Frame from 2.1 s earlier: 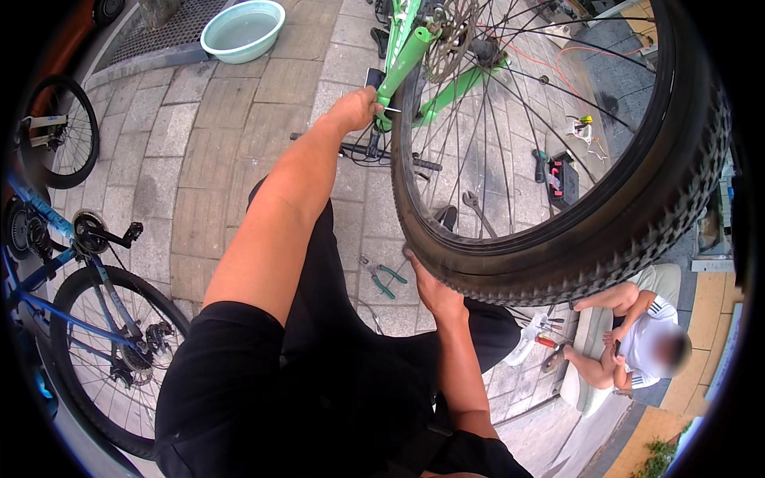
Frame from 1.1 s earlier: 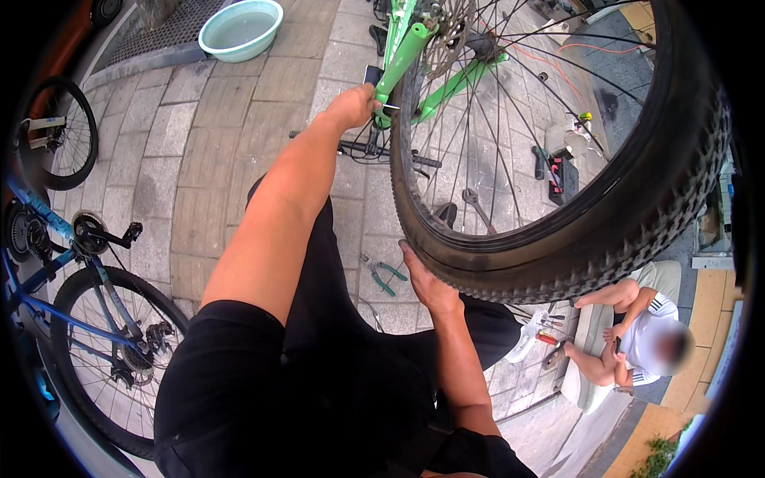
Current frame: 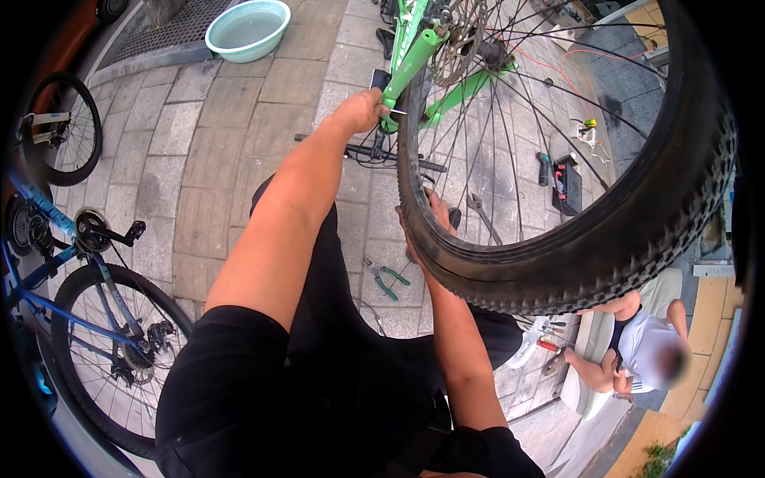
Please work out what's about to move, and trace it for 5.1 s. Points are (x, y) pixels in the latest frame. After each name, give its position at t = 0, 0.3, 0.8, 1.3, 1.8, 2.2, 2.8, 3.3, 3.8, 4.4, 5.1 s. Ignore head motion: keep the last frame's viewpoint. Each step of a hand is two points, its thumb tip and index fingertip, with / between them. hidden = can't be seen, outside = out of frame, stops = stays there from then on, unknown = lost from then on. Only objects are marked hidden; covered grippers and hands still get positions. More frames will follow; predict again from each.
short thin metal rod: (398, 112) (397, 113) (399, 113) (398, 112) (396, 112) (372, 178) (340, 276) hidden hidden hidden hidden
left hand: (385, 108)/(375, 105) (385, 108)/(375, 105) (385, 109)/(375, 105) (385, 109)/(375, 105) (385, 111)/(373, 107) (349, 172)/(351, 169) (431, 121)/(425, 120) (448, 147)/(438, 130) (445, 146)/(439, 135) stops
right hand: (400, 214)/(427, 193) (412, 238)/(426, 222) (444, 290)/(460, 271) (452, 161)/(451, 146) (439, 165)/(432, 147) (444, 163)/(431, 150) (448, 163)/(434, 154) (445, 169)/(433, 162) stops

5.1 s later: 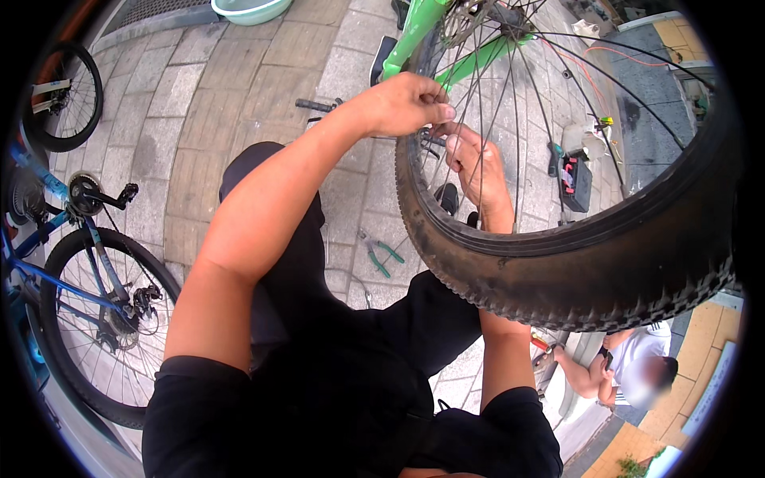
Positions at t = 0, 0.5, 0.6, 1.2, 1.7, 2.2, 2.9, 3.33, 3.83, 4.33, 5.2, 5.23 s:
bicycle wheel with knobby black tire: (514, 23) (513, 22) (513, 21) (513, 21) (513, 20) (513, 18) (495, 14) (502, 27) (509, 29) (497, 22) (505, 18) (509, 20)
red spoke wrench: hidden (446, 152) (448, 145) (436, 141) (432, 143) (431, 138) hidden hidden (431, 158) (429, 141) (422, 155) (425, 155)
left hand: (449, 116)/(445, 109) (455, 116)/(446, 111) (456, 117)/(445, 113) (455, 118)/(445, 117) (456, 120)/(445, 117) (456, 115)/(446, 119) (454, 117)/(444, 112) (455, 124)/(443, 121) (465, 128)/(452, 132) (451, 125)/(444, 123) (455, 125)/(442, 130) (458, 125)/(444, 131)
right hand: (449, 140)/(436, 131) (447, 140)/(437, 140) (449, 136)/(440, 138) (437, 140)/(428, 140) (435, 145)/(427, 135) (426, 151)/(428, 146) (422, 134)/(430, 134) (424, 136)/(432, 135) (447, 160)/(426, 148) (420, 141)/(430, 150) (438, 159)/(412, 147) (442, 160)/(415, 149)

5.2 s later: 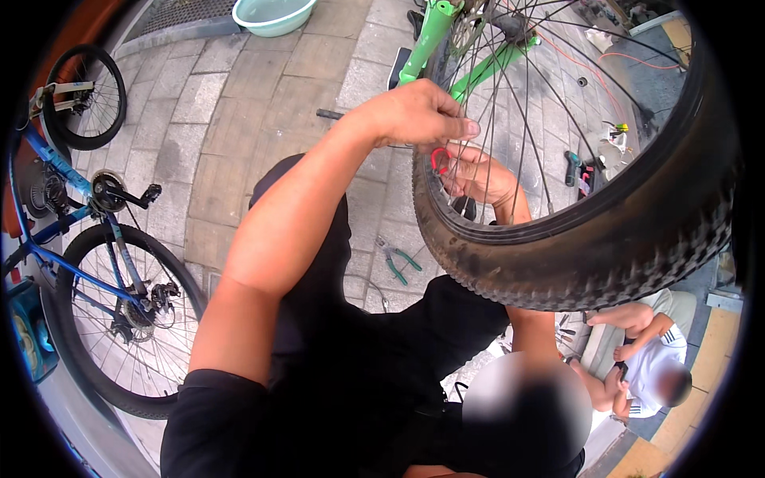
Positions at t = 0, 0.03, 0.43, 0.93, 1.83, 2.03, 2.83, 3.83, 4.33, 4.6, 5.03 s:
red spoke wrench: (440, 161) (442, 161) (442, 161) (445, 157) (460, 174) (459, 172) (447, 175) (451, 174) (464, 164) (450, 167) (460, 153)
left hand: (470, 131)/(458, 136) (472, 132)/(460, 137) (479, 132)/(463, 139) (477, 131)/(463, 134) (472, 131)/(461, 125) (471, 129)/(460, 124) (466, 132)/(460, 129) (464, 134)/(462, 131) (473, 133)/(462, 128) (475, 128)/(464, 123) (475, 131)/(465, 120)
right hand: (455, 165)/(430, 154) (458, 166)/(433, 155) (454, 164)/(435, 151) (446, 161)/(437, 153) (473, 173)/(451, 170) (470, 171)/(447, 168) (453, 176)/(437, 173) (450, 174)/(438, 170) (442, 167)/(454, 179) (458, 161)/(460, 179) (472, 145)/(465, 163)

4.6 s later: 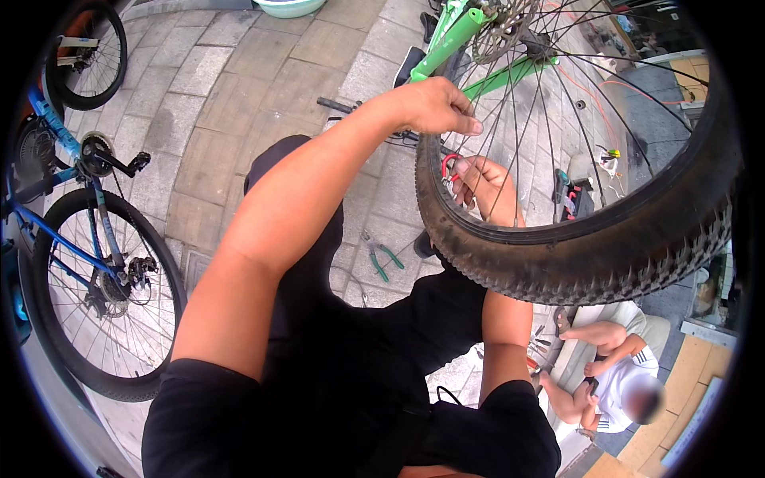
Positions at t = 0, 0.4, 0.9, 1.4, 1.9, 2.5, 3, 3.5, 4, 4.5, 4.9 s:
red spoke wrench: (449, 166) (460, 153) (472, 151) hidden hidden hidden (447, 131) (442, 146) (450, 149) (443, 149) (445, 159)
left hand: (479, 131)/(467, 125) (478, 134)/(468, 122) (477, 136)/(465, 103) (483, 146)/(467, 121) (483, 146)/(464, 110) (447, 136)/(455, 131) (452, 139)/(439, 128) (441, 142)/(450, 140) (444, 145)/(450, 140) (446, 148)/(456, 150) (449, 154)/(451, 149)
right hand: (458, 161)/(457, 179) (473, 147)/(464, 163) (485, 144)/(476, 157) (462, 138)/(451, 148) (461, 137)/(451, 147) (437, 139)/(442, 150) (447, 146)/(441, 153) (440, 156)/(432, 156) (442, 158)/(440, 160) (441, 162)/(440, 165) (448, 160)/(445, 157)

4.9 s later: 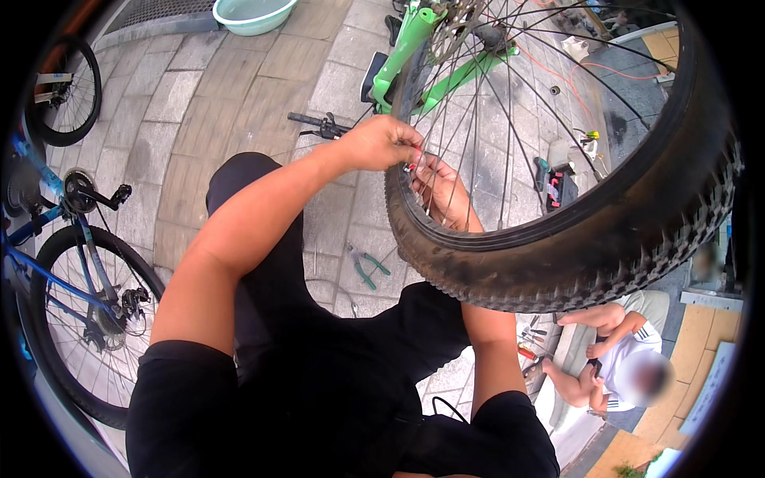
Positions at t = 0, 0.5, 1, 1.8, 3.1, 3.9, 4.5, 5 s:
bicycle wheel with knobby black tire: (494, 38) (491, 36) (495, 36) (494, 35) (449, 23) (444, 16) (439, 13) (466, 51)
red spoke wrench: (414, 164) (411, 161) (438, 129) (423, 168) (400, 162) hidden hidden hidden
left hand: (417, 158)/(419, 153) (420, 151)/(417, 145) (423, 105)/(417, 127) (429, 126)/(412, 135) (411, 160)/(398, 154) (406, 165)/(378, 163) (383, 166)/(392, 145) (383, 175)/(398, 170)
right hand: (418, 164)/(414, 161) (416, 163)/(413, 159) (444, 136)/(433, 138) (427, 182)/(424, 181) (402, 170)/(401, 169) (406, 166)/(396, 157) (412, 172)/(402, 172) (424, 186)/(420, 172)

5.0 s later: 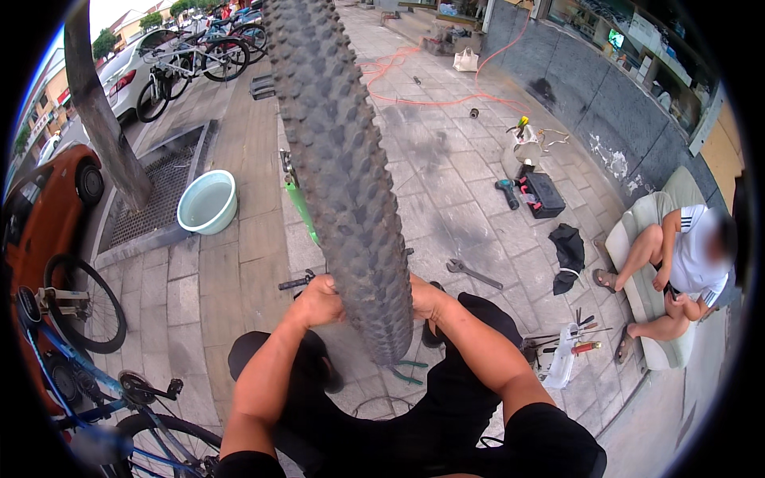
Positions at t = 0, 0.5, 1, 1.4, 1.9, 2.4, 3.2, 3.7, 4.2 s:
bicycle wheel with knobby black tire: (343, 174) (349, 157) (340, 153) (340, 155) (344, 154) (342, 156) (337, 178) (331, 169) (333, 171)
left hand: (351, 301)/(360, 291) (366, 286)/(365, 277) (361, 278)/(357, 252) (370, 275)/(361, 256) (366, 267)/(360, 251) (365, 270)/(362, 257) (349, 293)/(347, 284) (338, 294)/(348, 288) (348, 290)/(360, 290)
right hand: (373, 294)/(367, 286) (387, 286)/(376, 284) (369, 265)/(368, 271) (380, 260)/(380, 268) (380, 273)/(380, 280) (369, 285)/(374, 293) (358, 293)/(358, 286) (361, 293)/(357, 288) (364, 297)/(359, 297)

